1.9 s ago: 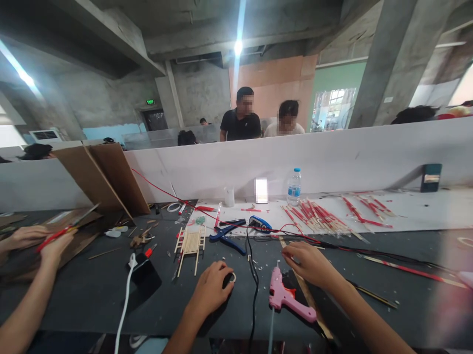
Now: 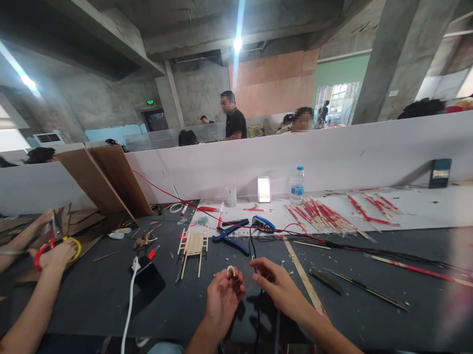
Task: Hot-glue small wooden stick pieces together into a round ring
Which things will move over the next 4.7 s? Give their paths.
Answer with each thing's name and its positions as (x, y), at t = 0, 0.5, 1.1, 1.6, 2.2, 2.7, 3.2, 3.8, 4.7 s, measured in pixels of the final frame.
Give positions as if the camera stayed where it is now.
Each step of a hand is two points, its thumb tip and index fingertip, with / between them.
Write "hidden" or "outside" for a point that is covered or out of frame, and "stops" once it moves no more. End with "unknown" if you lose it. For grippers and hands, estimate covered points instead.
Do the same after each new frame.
larger curved wooden ring segment: (231, 269) (238, 277) (240, 283) (240, 286) (239, 288) (240, 287) (240, 286) (241, 285) (251, 267)
left hand: (226, 264)/(235, 266) (234, 270)/(243, 272) (236, 266)/(242, 266) (237, 266)/(241, 266) (240, 271)/(243, 271) (240, 271)/(243, 270) unknown
right hand: (250, 274)/(247, 268) (237, 271)/(236, 274) (244, 266)/(244, 259) (277, 237)/(275, 225) (285, 239)/(284, 225) (286, 241)/(284, 226) (284, 241)/(282, 226) (283, 239)/(281, 234) (252, 265)/(253, 253)

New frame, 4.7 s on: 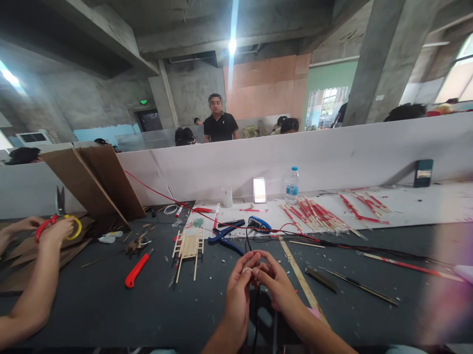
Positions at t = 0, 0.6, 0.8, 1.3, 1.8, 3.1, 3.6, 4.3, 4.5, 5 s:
larger curved wooden ring segment: (249, 269) (254, 270) (255, 278) (259, 288) (259, 291) (255, 285) (255, 285) (263, 302) (263, 304) (266, 305)
left hand: (255, 265)/(253, 254) (246, 270)/(242, 258) (246, 279)/(244, 271) (253, 289)/(254, 288) (253, 292)/(256, 292) (258, 281)/(262, 286) (256, 283)/(253, 284) (262, 308)/(262, 307) (262, 305)/(266, 304) (266, 308)/(267, 304)
right hand: (250, 267)/(250, 255) (256, 269)/(256, 266) (258, 277)/(258, 280) (261, 290)/(260, 284) (257, 291)/(257, 290) (253, 284)/(250, 286) (259, 287)/(254, 288) (263, 298)/(262, 307) (265, 299)/(262, 310) (271, 303)/(268, 313)

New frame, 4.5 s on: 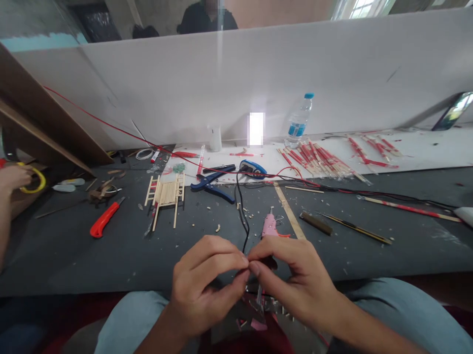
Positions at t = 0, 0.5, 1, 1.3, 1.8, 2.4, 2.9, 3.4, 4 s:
pink hot glue gun: (271, 230) (271, 230) (271, 230) (271, 230) (278, 232) (284, 233) (266, 238) (272, 248) (271, 248)
larger curved wooden ring segment: (248, 265) (252, 267) (223, 247) (203, 227) (209, 228) (222, 238) (232, 248) (238, 255) (239, 254)
left hand: (246, 266)/(252, 269) (251, 271)/(254, 270) (224, 248)/(220, 245) (205, 222)/(201, 221) (212, 226)/(206, 224) (224, 235)/(220, 236) (236, 248)/(228, 247) (241, 257)/(233, 254) (241, 255)/(235, 253)
right hand: (251, 259)/(246, 273) (259, 263)/(254, 276) (286, 210)/(298, 225) (292, 222)/(290, 221) (284, 242)/(282, 237) (311, 282)/(290, 290) (283, 277)/(287, 288) (285, 283)/(289, 296) (284, 283)/(283, 291)

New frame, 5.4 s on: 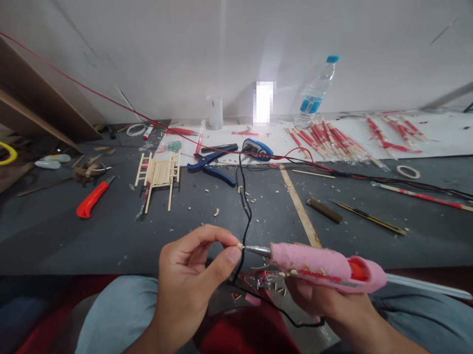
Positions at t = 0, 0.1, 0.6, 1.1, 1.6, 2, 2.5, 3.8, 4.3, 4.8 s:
pink hot glue gun: (325, 268) (327, 269) (327, 268) (328, 269) (328, 269) (328, 268) (328, 268) (338, 261) (283, 215) (280, 217)
larger curved wooden ring segment: (240, 246) (240, 245) (240, 245) (241, 245) (242, 246) (243, 247) (244, 248) (218, 236) (183, 213) (165, 218)
left hand: (238, 245)/(238, 246) (238, 246)/(238, 246) (241, 245)/(237, 245) (241, 245)/(237, 244) (243, 246)/(237, 244) (244, 250)/(236, 249) (247, 249)/(238, 248) (221, 235)/(214, 236) (187, 211)/(180, 211) (167, 212)/(162, 222)
right hand: (292, 280)/(308, 301) (293, 279)/(311, 302) (294, 278)/(310, 301) (293, 280)/(307, 297) (297, 282)/(312, 304) (299, 282)/(309, 305) (299, 285)/(312, 307) (298, 255)/(305, 266) (288, 226)/(283, 219) (293, 227)/(285, 217)

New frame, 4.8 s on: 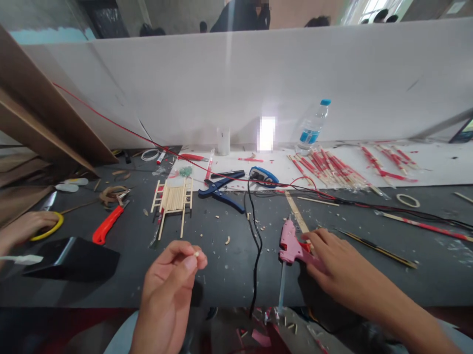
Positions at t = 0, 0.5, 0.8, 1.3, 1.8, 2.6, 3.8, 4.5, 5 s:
pink hot glue gun: (293, 247) (287, 228) stops
larger curved wooden ring segment: (197, 254) (199, 248) (191, 239) (203, 250) (259, 231) (259, 249) stops
small curved wooden piece: (228, 240) (228, 240) (228, 240) (228, 246) (295, 232) (267, 244) (267, 248) (270, 250) (265, 247)
left hand: (201, 250)/(192, 256) (204, 241)/(195, 251) (197, 233)/(187, 239) (206, 244)/(197, 251) (263, 228)/(257, 228) (266, 246)/(258, 250) (269, 249)/(260, 253) (266, 245)/(260, 251) (267, 246)/(258, 246)
right hand: (307, 258)/(298, 246) (279, 256)/(274, 264) (244, 245)/(241, 249) (233, 248)/(230, 251) (297, 221)/(292, 226) (269, 242)/(270, 242) (267, 243)/(270, 253) (272, 235)/(266, 248) (262, 241)/(267, 247)

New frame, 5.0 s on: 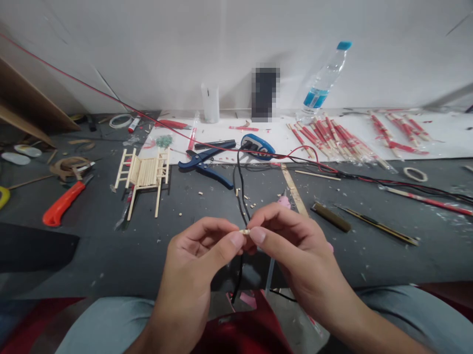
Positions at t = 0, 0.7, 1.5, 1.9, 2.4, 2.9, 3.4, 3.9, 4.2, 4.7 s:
pink hot glue gun: (284, 204) (284, 204) (288, 224) (294, 222) (294, 240) (247, 227) (237, 227) (269, 241) (271, 239) (262, 234)
larger curved wooden ring segment: (243, 232) (242, 237) (211, 225) stops
small curved wooden piece: (248, 232) (245, 237) (215, 229) (217, 224) stops
left hand: (251, 232)/(239, 232) (247, 237)/(240, 234) (208, 223)/(210, 225) (207, 218)/(207, 206) (289, 289)/(275, 247) (263, 254)/(259, 234) (263, 251)/(255, 246) (302, 286)/(279, 269) (292, 279)/(277, 258) (279, 265)/(267, 250)
right hand: (243, 226)/(250, 235) (236, 239)/(249, 243) (295, 241)/(296, 226) (302, 238)/(299, 224) (307, 272)/(265, 273) (256, 263)/(234, 247) (368, 231)/(355, 201) (281, 234)/(286, 239) (289, 231)/(285, 239) (340, 185)/(340, 204)

